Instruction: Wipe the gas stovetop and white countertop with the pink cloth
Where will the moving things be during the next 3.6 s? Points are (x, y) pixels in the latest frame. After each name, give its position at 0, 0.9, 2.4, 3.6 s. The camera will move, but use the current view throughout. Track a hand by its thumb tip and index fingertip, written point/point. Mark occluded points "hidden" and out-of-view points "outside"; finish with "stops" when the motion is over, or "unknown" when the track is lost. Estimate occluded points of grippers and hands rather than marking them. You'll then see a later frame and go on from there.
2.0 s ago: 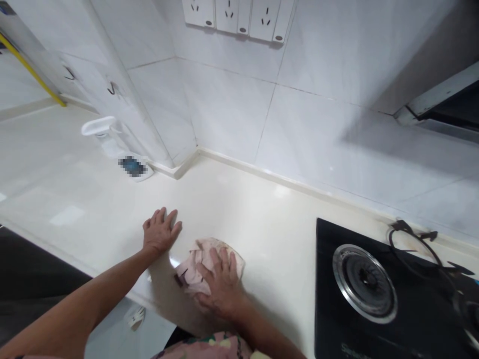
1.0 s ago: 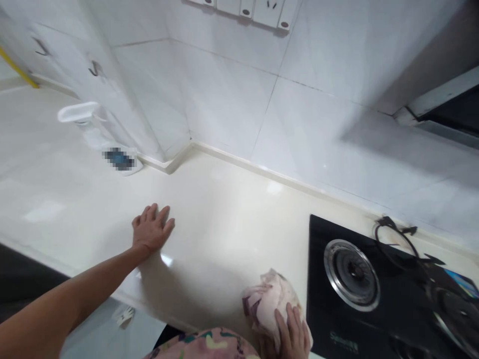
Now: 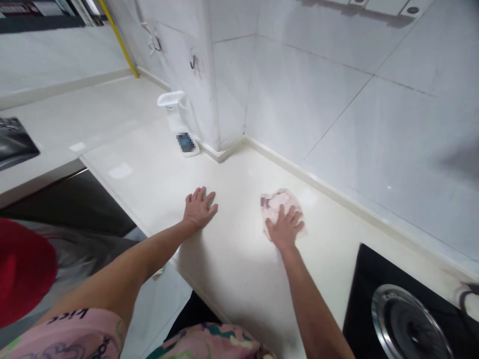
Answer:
pink cloth: (282, 212) (309, 335) (249, 214) (277, 273)
right hand: (268, 220)/(282, 208) (297, 356)/(315, 338) (237, 227)/(246, 210) (264, 290)/(278, 274)

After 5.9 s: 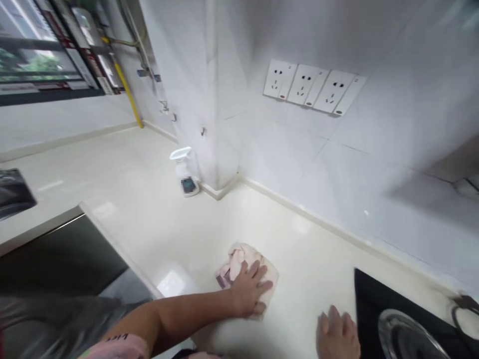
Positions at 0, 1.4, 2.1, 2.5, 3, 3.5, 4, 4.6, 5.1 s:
pink cloth: (247, 274) (163, 225) (251, 287) (178, 260) (200, 240) (229, 286) (210, 214) (294, 274) (290, 290)
left hand: (267, 309)/(272, 283) (178, 219)/(171, 213) (261, 312)/(267, 288) (183, 269)/(189, 254) (212, 244)/(209, 230) (230, 306)/(237, 283) (224, 212)/(216, 205) (308, 314)/(312, 288) (249, 239)/(249, 229)

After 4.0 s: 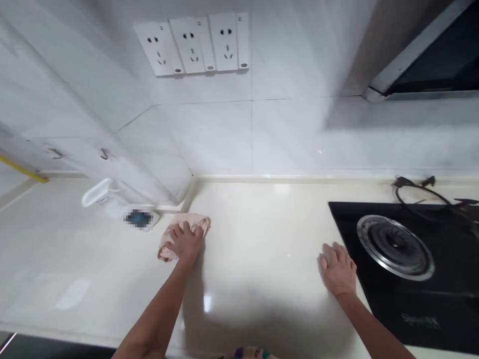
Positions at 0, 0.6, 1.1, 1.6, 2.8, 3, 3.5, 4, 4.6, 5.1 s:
pink cloth: (185, 235) (288, 240) (289, 256) (288, 254) (381, 294) (392, 292) (339, 222) (365, 206) (383, 212) (414, 232)
left hand: (196, 226)/(186, 223) (311, 268)/(305, 244) (235, 236)/(231, 226) (233, 235)/(226, 226) (233, 232)/(226, 224) (233, 233)/(226, 224) (229, 235)/(223, 224) stops
right hand: (323, 256)/(325, 246) (326, 253)/(325, 244) (326, 252)/(324, 244) (274, 266)/(276, 245) (382, 305)/(374, 286) (381, 286)/(385, 273) (331, 220)/(333, 212) (358, 201)/(361, 195) (386, 212)/(390, 206) (413, 230)/(420, 226)

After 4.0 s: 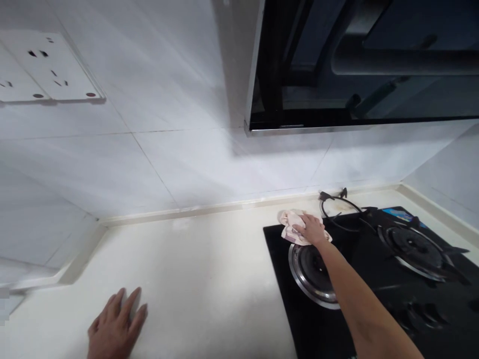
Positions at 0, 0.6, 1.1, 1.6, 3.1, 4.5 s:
pink cloth: (302, 227) (318, 231) (344, 250) (360, 281) (276, 239) (284, 352)
right hand: (294, 224)/(297, 217) (319, 232)/(322, 225) (340, 250)/(346, 243) (353, 275)/(362, 275) (264, 239)/(271, 227) outside/(275, 345)

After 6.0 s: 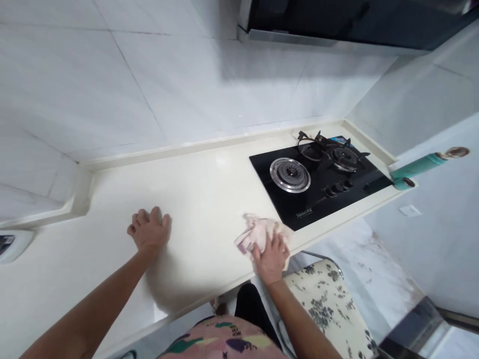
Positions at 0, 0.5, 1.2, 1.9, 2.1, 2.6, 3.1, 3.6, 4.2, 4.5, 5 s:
pink cloth: (263, 238) (217, 249) (251, 215) (226, 159) (205, 166) (205, 195) (243, 189) (254, 247) (198, 258) (200, 255) (232, 231)
left hand: (166, 215)/(157, 209) (165, 218)/(156, 210) (165, 220)/(156, 212) (166, 222)/(158, 215) (165, 222)/(158, 215) (159, 222)/(156, 215) (161, 221)/(157, 214) (162, 222)/(159, 213) (191, 258)/(190, 238) (221, 273)/(216, 246) (251, 243)/(251, 225)
right hand: (257, 244)/(265, 231) (227, 255)/(226, 240) (244, 219)/(250, 204) (221, 160)/(229, 153) (199, 168)/(205, 158) (201, 203)/(196, 191) (238, 192)/(242, 182) (248, 255)/(256, 236) (223, 231)/(224, 217) (257, 212)/(259, 203) (256, 214)/(258, 205)

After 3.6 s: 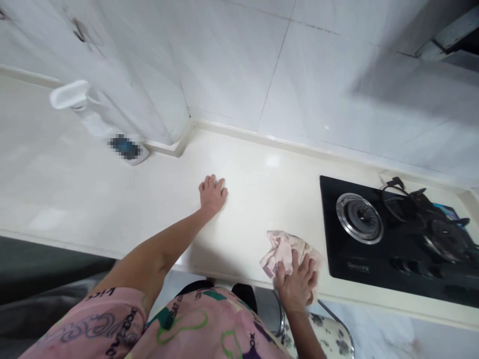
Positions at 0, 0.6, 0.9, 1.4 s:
pink cloth: (290, 259) (240, 236) (239, 234) (274, 232)
left hand: (224, 189)/(223, 181) (235, 233)/(240, 216) (251, 262)/(255, 236) (289, 255)/(296, 238)
right hand: (281, 263)/(295, 252) (271, 228)/(274, 216) (307, 230)/(310, 222) (305, 231)/(308, 223)

